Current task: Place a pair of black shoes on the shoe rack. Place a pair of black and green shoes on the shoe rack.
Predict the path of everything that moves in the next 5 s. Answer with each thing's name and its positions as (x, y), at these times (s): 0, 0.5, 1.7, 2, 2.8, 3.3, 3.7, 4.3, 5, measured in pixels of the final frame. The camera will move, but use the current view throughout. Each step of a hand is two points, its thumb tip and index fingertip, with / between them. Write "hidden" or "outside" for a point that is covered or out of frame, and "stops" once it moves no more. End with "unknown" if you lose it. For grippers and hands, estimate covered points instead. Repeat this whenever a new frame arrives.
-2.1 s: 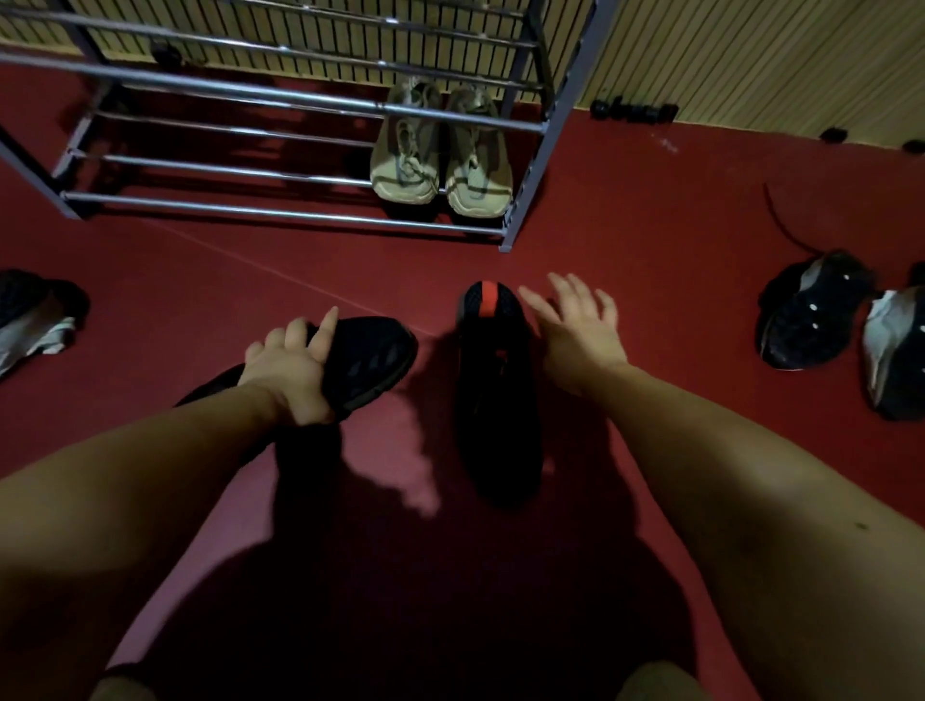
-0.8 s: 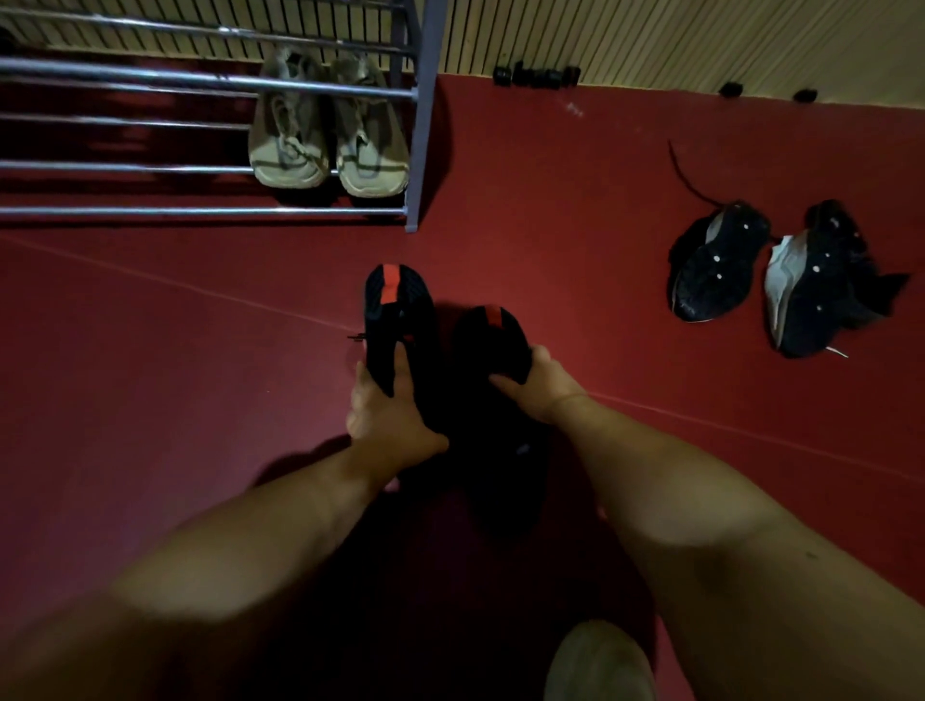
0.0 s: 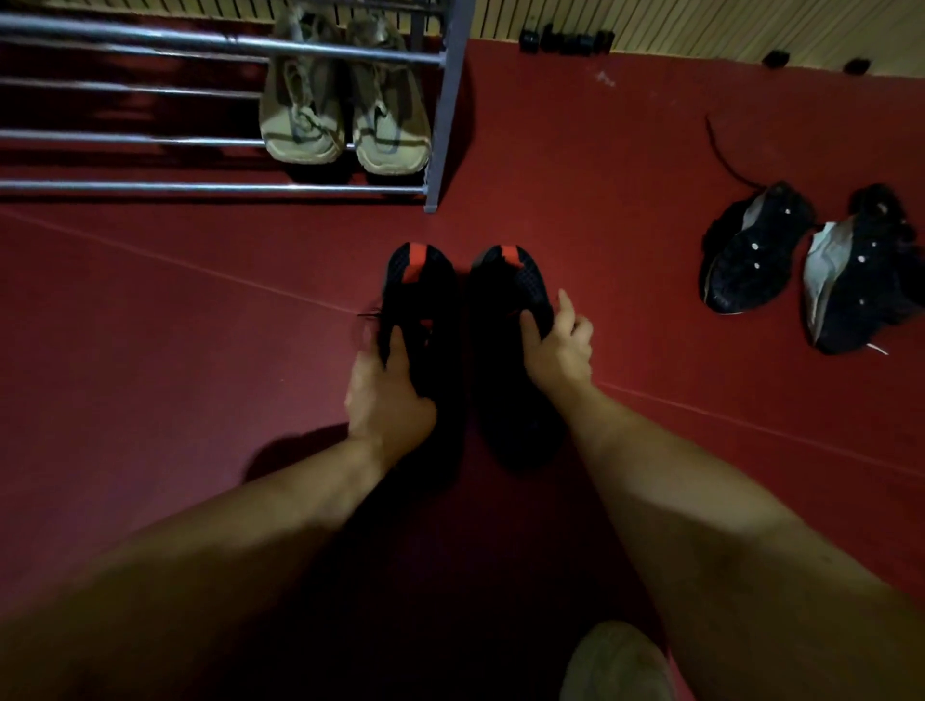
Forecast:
black sneaker with red tabs: (422, 354) (405, 330) (253, 240) (189, 142) (230, 28) outside outside stops
black sneaker with red tabs: (515, 354) (511, 345) (433, 241) (388, 129) (361, 23) (370, 19) outside stops
left hand: (422, 392)/(393, 316) (436, 419)/(403, 320) (314, 346)/(226, 252) (275, 256)/(154, 148) (267, 59)/outside (230, 137)/(184, 16) (256, 80)/outside (127, 391)/(32, 303) outside
right hand: (525, 312)/(561, 290) (484, 404)/(517, 326) (412, 357)/(454, 268) (352, 256)/(403, 166) (305, 96)/outside (332, 131)/(368, 22) (348, 73)/outside (224, 307)/(263, 234) (107, 419)/(108, 337)

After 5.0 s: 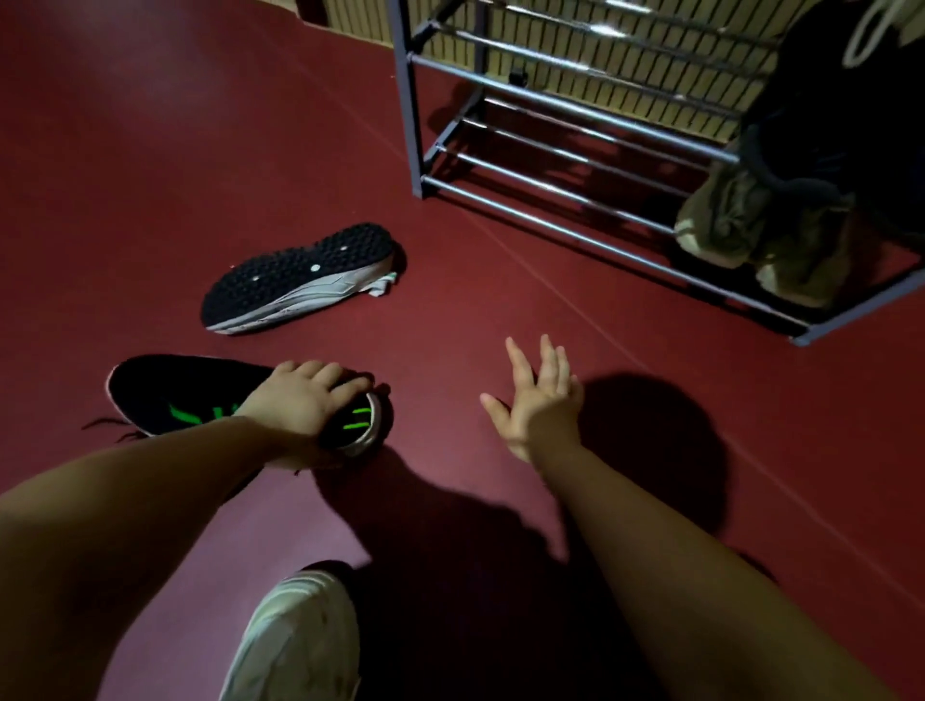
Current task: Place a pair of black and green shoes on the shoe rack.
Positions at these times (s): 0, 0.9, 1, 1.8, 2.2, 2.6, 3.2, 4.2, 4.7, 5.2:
black and green sneaker: (238, 405) (620, 444) (639, 452) hidden hidden hidden hidden (612, 450) (595, 445) (817, 522)
black and green sneaker: outside outside outside outside outside outside outside outside (822, 406) (800, 406)
left hand: (358, 451)/(378, 367) (674, 515)/(697, 423) (701, 520)/(722, 423) outside outside outside outside (702, 453)/(675, 362) (573, 493)/(599, 391) (800, 574)/(839, 463)
right hand: (485, 391)/(513, 334) (764, 462)/(819, 433) (803, 482)/(861, 456) outside outside outside outside (866, 489)/outside (707, 371)/(749, 380) outside

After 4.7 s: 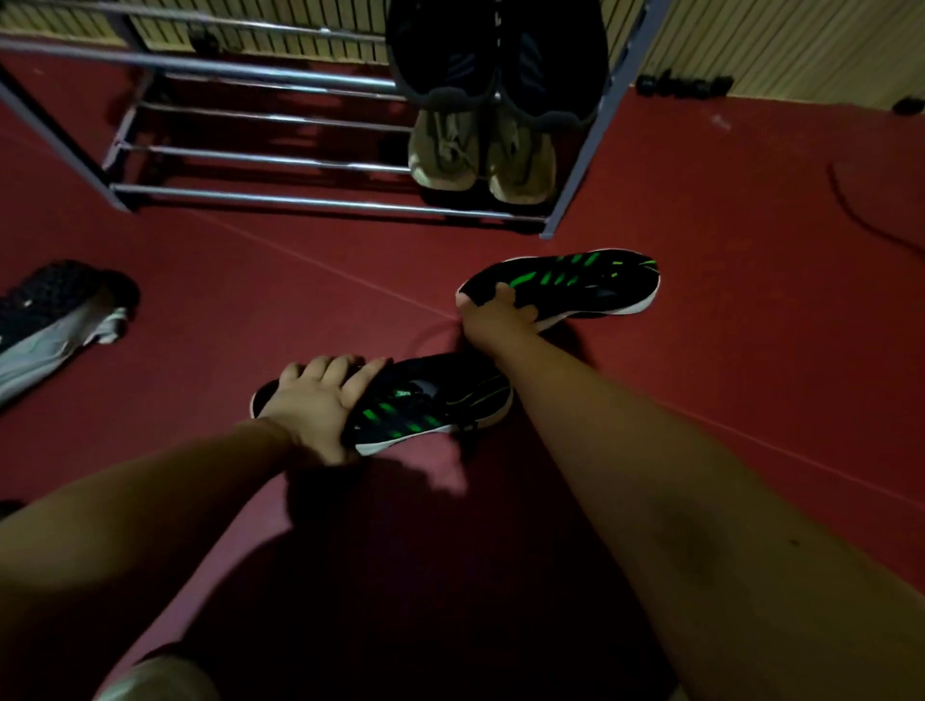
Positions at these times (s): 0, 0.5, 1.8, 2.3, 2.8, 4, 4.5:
black and green sneaker: (387, 402) (577, 384) (563, 362) (561, 349) (541, 342) outside (279, 19)
black and green sneaker: (561, 286) (553, 292) (470, 325) (464, 327) (397, 336) outside (100, 4)
left hand: (379, 456)/(384, 348) (582, 430)/(582, 329) (442, 411)/(417, 317) (467, 389)/(430, 300) (392, 380)/(344, 290) (138, 37)/outside (126, 141)/outside
right hand: (466, 292)/(511, 285) (649, 303)/(669, 314) (590, 376)/(566, 326) (496, 415)/(561, 355) (503, 411)/(560, 346) (212, 72)/outside (250, 127)/(255, 11)

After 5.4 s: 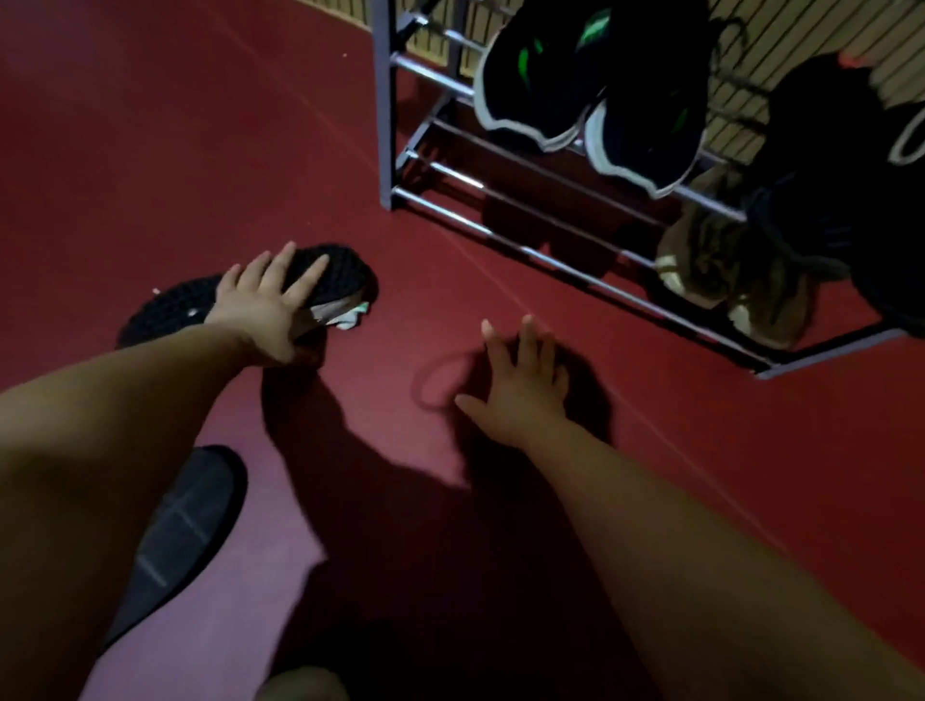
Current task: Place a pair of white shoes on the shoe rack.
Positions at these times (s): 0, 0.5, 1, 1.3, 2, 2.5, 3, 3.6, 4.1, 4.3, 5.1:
white knit sneaker with black sole: (246, 304) (345, 355) (443, 387) (375, 368) stops
left hand: (323, 352)/(320, 252) (387, 353)/(357, 242) (438, 347)/(388, 249) (325, 303)/(268, 247) (573, 330)/(554, 248) outside outside outside stops
right hand: (457, 397)/(485, 320) (470, 452)/(469, 387) (561, 458)/(585, 405) (502, 438)/(511, 374) (746, 423)/(773, 383) outside outside outside outside outside outside

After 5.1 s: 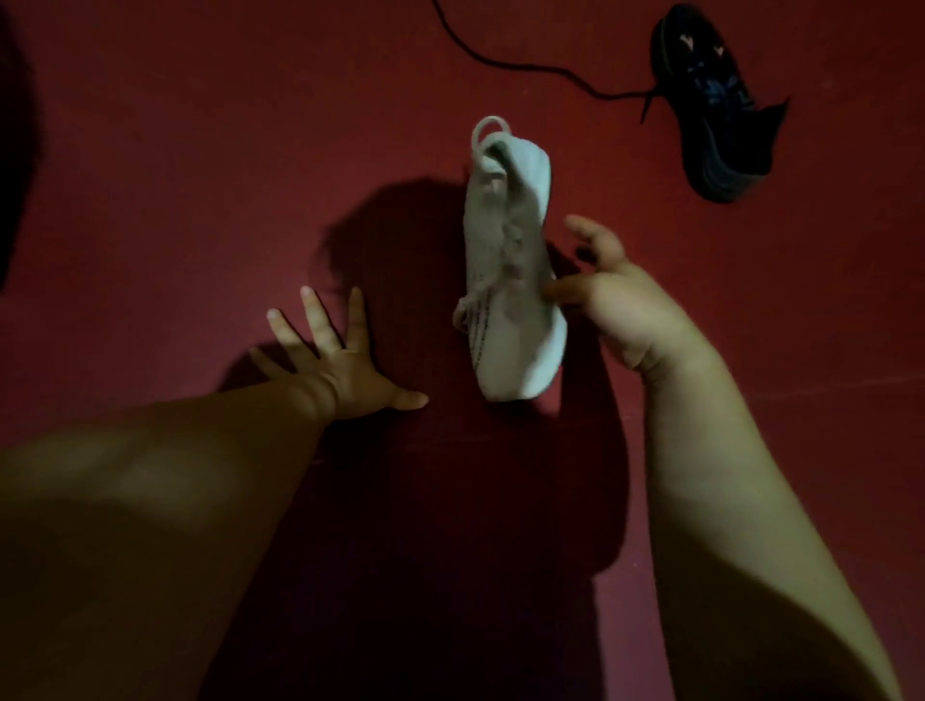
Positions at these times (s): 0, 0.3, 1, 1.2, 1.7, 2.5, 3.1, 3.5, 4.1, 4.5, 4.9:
white knit sneaker with black sole: (512, 266) (540, 283) (484, 320) (474, 337) (298, 419) outside outside outside outside outside outside
left hand: (435, 398)/(356, 290) (435, 397)/(358, 289) (374, 436)/(334, 335) (281, 490)/(233, 378) outside outside outside outside outside outside outside
right hand: (542, 285)/(560, 221) (565, 262)/(617, 243) (425, 363)/(515, 284) (403, 374)/(502, 299) (215, 476)/(305, 367) outside outside outside outside outside outside

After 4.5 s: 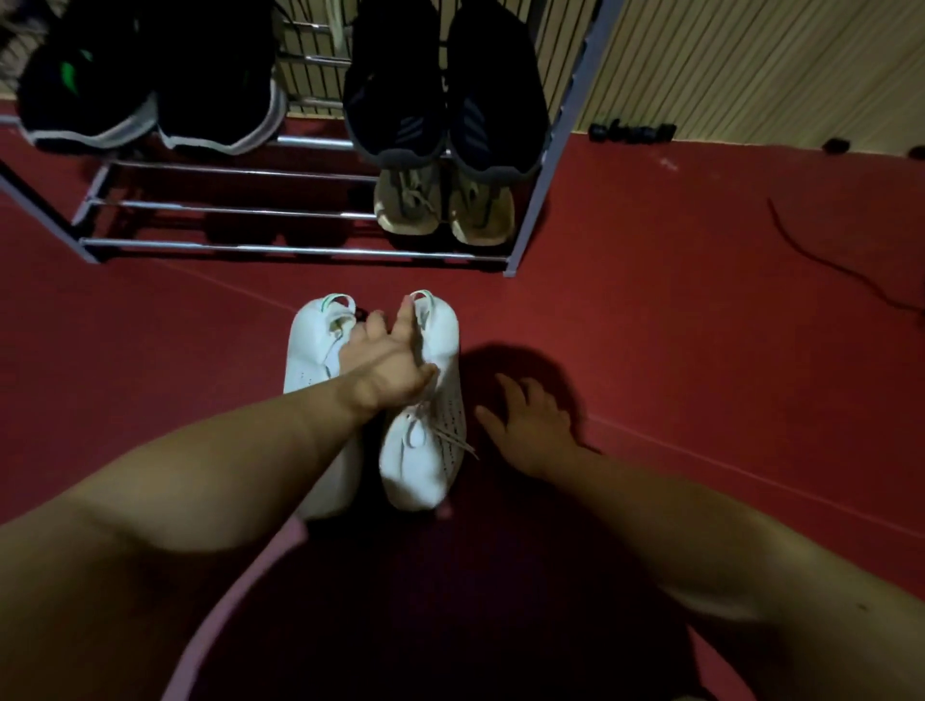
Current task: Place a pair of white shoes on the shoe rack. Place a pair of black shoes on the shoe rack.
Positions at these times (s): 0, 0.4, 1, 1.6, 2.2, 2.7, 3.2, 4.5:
white knit sneaker with black sole: (423, 402) (424, 395) (419, 377) (399, 345) (340, 254) (332, 212) (344, 223) (344, 219)
white knit sneaker with black sole: (324, 405) (327, 401) (319, 362) (282, 338) (248, 264) (244, 218) (264, 225) (264, 212)
left hand: (436, 361)/(403, 287) (371, 448)/(306, 361) (342, 439)/(297, 345) (297, 402)/(251, 338) (289, 313)/(222, 276) (276, 228)/(221, 200) (297, 241)/(242, 205) outside
right hand: (480, 404)/(502, 368) (379, 483)/(422, 378) (388, 429)/(424, 361) (369, 425)/(417, 346) (304, 336)/(358, 269) (297, 257)/(342, 204) (304, 267)/(350, 219) (80, 491)/(61, 416)

